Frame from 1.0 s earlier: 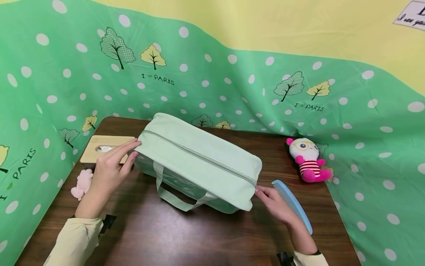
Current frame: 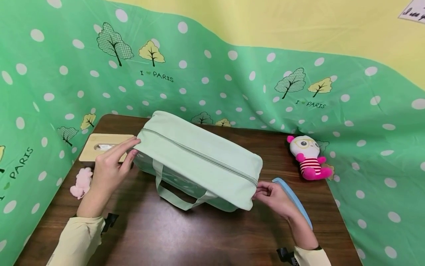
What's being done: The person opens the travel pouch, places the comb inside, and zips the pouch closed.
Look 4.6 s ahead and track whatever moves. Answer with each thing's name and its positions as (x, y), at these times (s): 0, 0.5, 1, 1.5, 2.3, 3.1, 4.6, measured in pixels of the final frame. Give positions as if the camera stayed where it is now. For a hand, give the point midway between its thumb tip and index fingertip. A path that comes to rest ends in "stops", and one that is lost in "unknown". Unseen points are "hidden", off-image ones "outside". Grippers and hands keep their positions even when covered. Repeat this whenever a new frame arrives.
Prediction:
right hand: (259, 193) (266, 191) (269, 190) (272, 191) (275, 187) (272, 188) (255, 171)

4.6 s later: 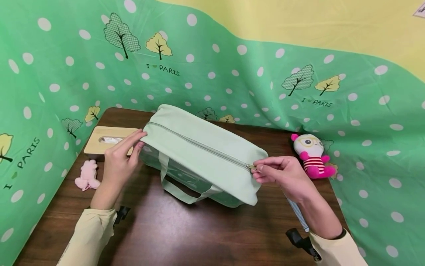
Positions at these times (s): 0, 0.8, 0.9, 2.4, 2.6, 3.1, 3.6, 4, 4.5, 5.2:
right hand: (263, 168) (255, 163) (255, 162) (225, 143) (220, 140) (209, 134) (199, 128) (188, 124) (178, 119) (169, 116)

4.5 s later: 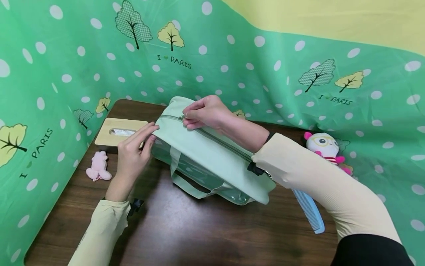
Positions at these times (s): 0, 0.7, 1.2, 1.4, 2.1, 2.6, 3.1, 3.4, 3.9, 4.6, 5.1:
light blue comb: (309, 206) (309, 206) (309, 206) (309, 206) (309, 206) (307, 200) (306, 200) (305, 200) (305, 194) (303, 175) (304, 167)
right hand: (189, 115) (181, 111) (214, 98) (248, 96) (321, 155) (318, 192) (313, 198) (312, 198) (312, 193) (310, 174) (310, 163)

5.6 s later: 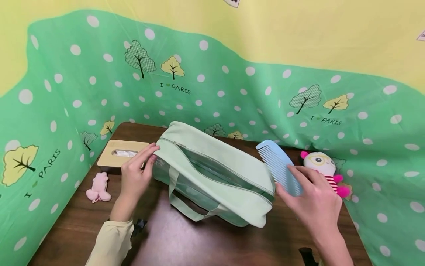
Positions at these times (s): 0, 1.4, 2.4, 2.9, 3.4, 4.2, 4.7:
light blue comb: (284, 174) (222, 164) (212, 170) hidden hidden hidden hidden
right hand: (292, 174) (234, 167) (226, 166) (219, 164) (205, 165) (193, 154) (191, 145)

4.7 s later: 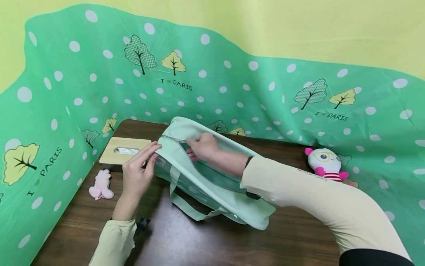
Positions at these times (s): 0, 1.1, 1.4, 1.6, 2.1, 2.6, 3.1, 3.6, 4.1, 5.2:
right hand: (192, 142) (200, 147) (206, 149) (212, 150) (222, 152) (231, 156) (240, 163) (244, 165) (252, 170) (271, 182)

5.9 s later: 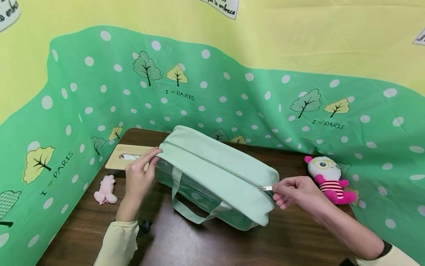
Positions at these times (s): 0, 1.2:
right hand: (278, 191) (292, 201)

